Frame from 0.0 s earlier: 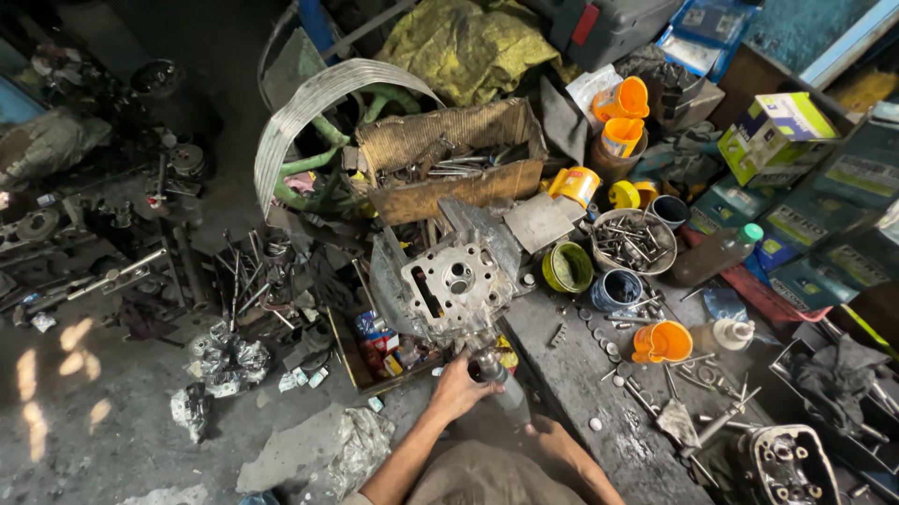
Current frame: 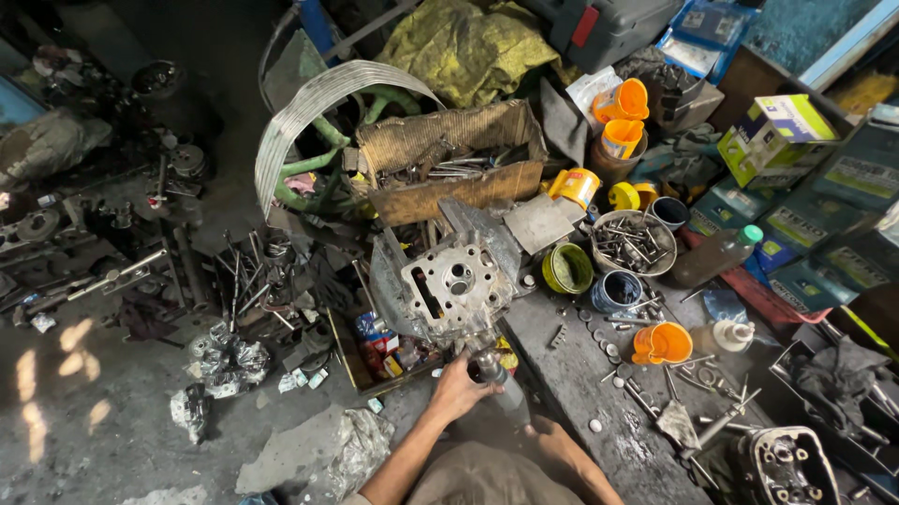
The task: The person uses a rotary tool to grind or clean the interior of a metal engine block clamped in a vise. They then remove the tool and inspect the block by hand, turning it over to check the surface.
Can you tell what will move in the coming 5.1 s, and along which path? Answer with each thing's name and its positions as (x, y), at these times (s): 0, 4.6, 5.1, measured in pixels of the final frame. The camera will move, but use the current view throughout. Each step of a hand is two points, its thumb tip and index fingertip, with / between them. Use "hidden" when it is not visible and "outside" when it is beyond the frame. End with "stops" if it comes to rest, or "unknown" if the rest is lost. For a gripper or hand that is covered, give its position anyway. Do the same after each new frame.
grey electric drill: (503, 389) (485, 319) (496, 334)
left hand: (504, 391)/(488, 353) (493, 336)/(497, 321) (496, 348)/(498, 318)

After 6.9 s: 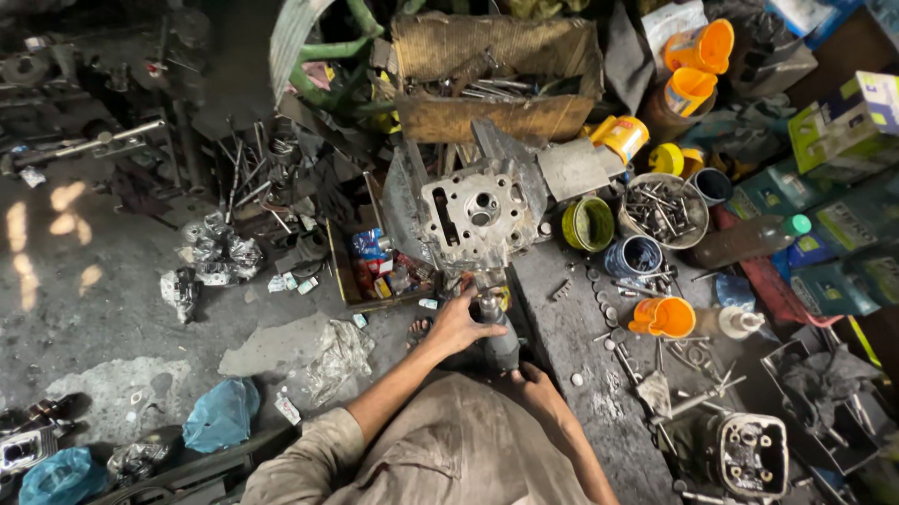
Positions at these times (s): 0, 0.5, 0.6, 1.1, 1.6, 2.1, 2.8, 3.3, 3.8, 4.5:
right hand: (512, 369)/(518, 362) (509, 368)/(514, 361) (508, 367)/(515, 359) (500, 359)/(498, 352) (500, 358)/(507, 351) (510, 373)/(520, 365) (506, 378)/(509, 369) (504, 379)/(512, 369) stops

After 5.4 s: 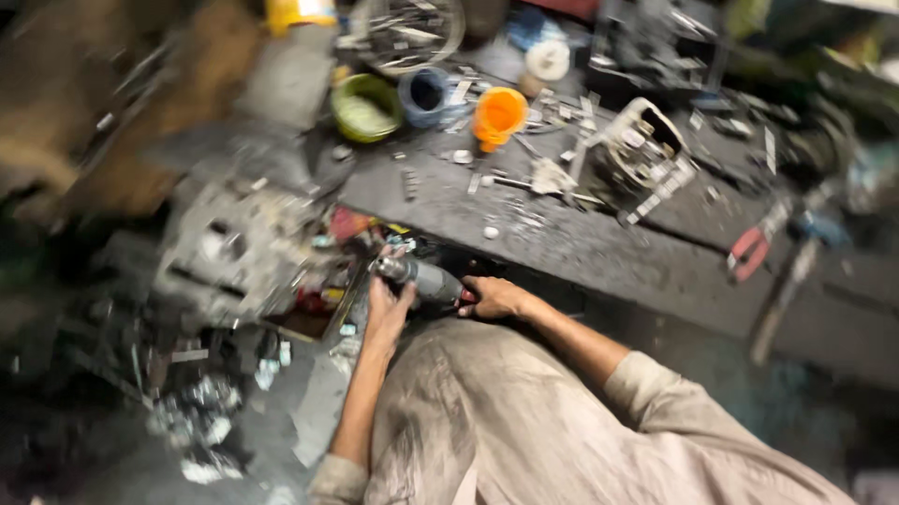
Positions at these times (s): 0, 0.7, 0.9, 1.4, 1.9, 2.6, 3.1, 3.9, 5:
grey electric drill: (431, 283) (638, 257) (682, 244) (684, 261) stops
left hand: (417, 283)/(395, 249) (409, 293)/(417, 284) (398, 286)/(400, 273) (374, 271)/(363, 263) (371, 258)/(366, 239) (378, 245)/(376, 230) (386, 247)/(383, 237) (383, 244)/(381, 242) (378, 273)/(372, 246)
right hand: (460, 311)/(462, 295) (596, 305)/(592, 297) (657, 283)/(657, 283) (506, 242)/(507, 228) (382, 237)/(380, 216) (349, 253)/(348, 236) (345, 249)/(349, 225) (344, 255)/(362, 209) outside

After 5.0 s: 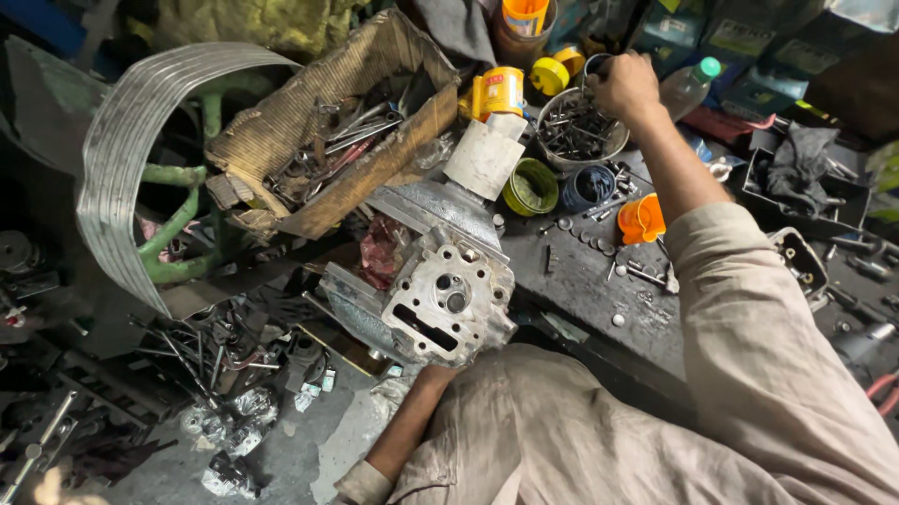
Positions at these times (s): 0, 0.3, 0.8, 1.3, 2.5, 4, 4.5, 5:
left hand: (487, 331)/(488, 305) (482, 333)/(483, 307) (483, 331)/(483, 304) (492, 326)/(490, 299) (506, 334)/(506, 323) (496, 298)/(496, 281) (501, 309)/(503, 287) (506, 310)/(500, 287)
right hand: (571, 71)/(588, 69) (572, 73)/(589, 68) (590, 77)/(596, 46) (627, 155)/(581, 105) (492, 335)/(460, 290) (486, 299)/(481, 279) (485, 279)/(475, 264) (487, 284)/(478, 275)

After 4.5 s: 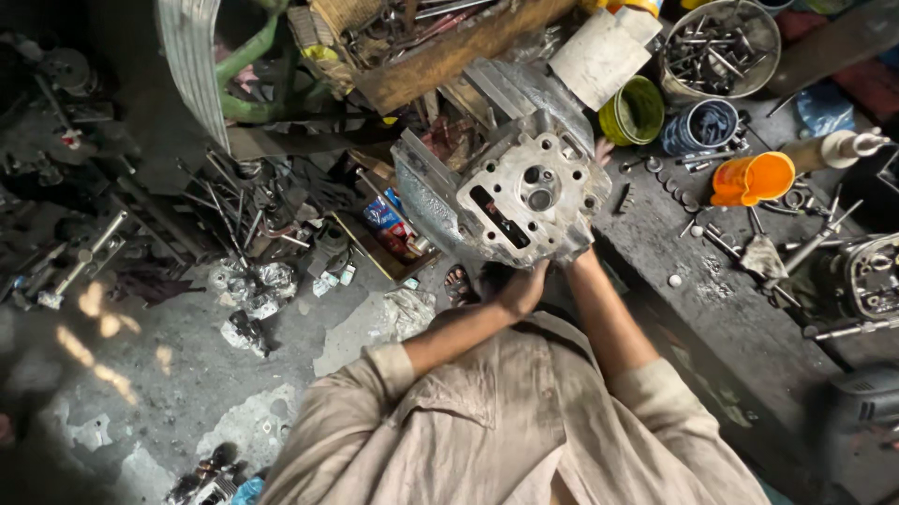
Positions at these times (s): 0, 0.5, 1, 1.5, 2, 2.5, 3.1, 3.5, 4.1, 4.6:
right hand: (545, 205)/(538, 187) (544, 212)/(537, 201) (542, 230)/(533, 226) (537, 237)/(535, 220) (541, 217)/(534, 201) (538, 233)/(548, 207) (533, 216)/(572, 180) (555, 219)/(583, 187) (554, 190)/(560, 167) (553, 182)/(557, 158)

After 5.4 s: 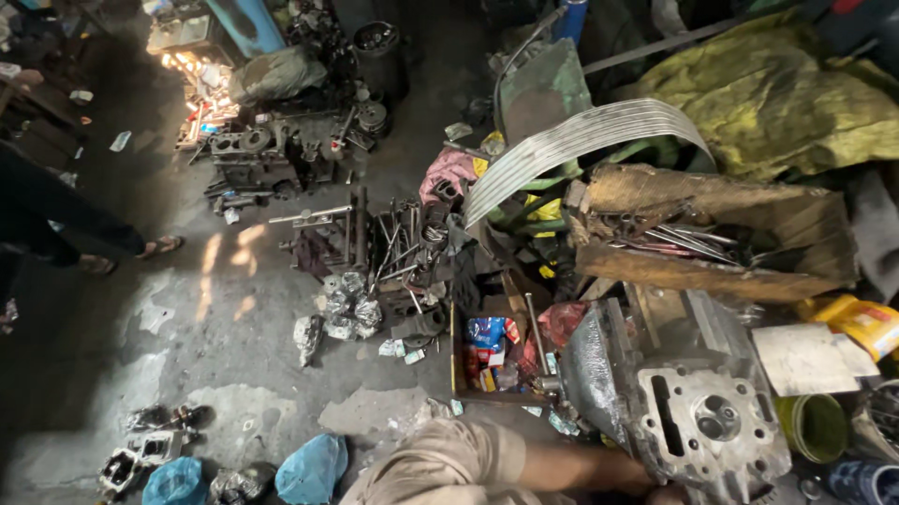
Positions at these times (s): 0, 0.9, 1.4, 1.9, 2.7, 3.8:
right hand: (679, 447)/(693, 430) (661, 469)/(678, 451) (646, 449)/(679, 436) (697, 440)/(747, 451) (654, 449)/(678, 432) (692, 445)/(743, 446)

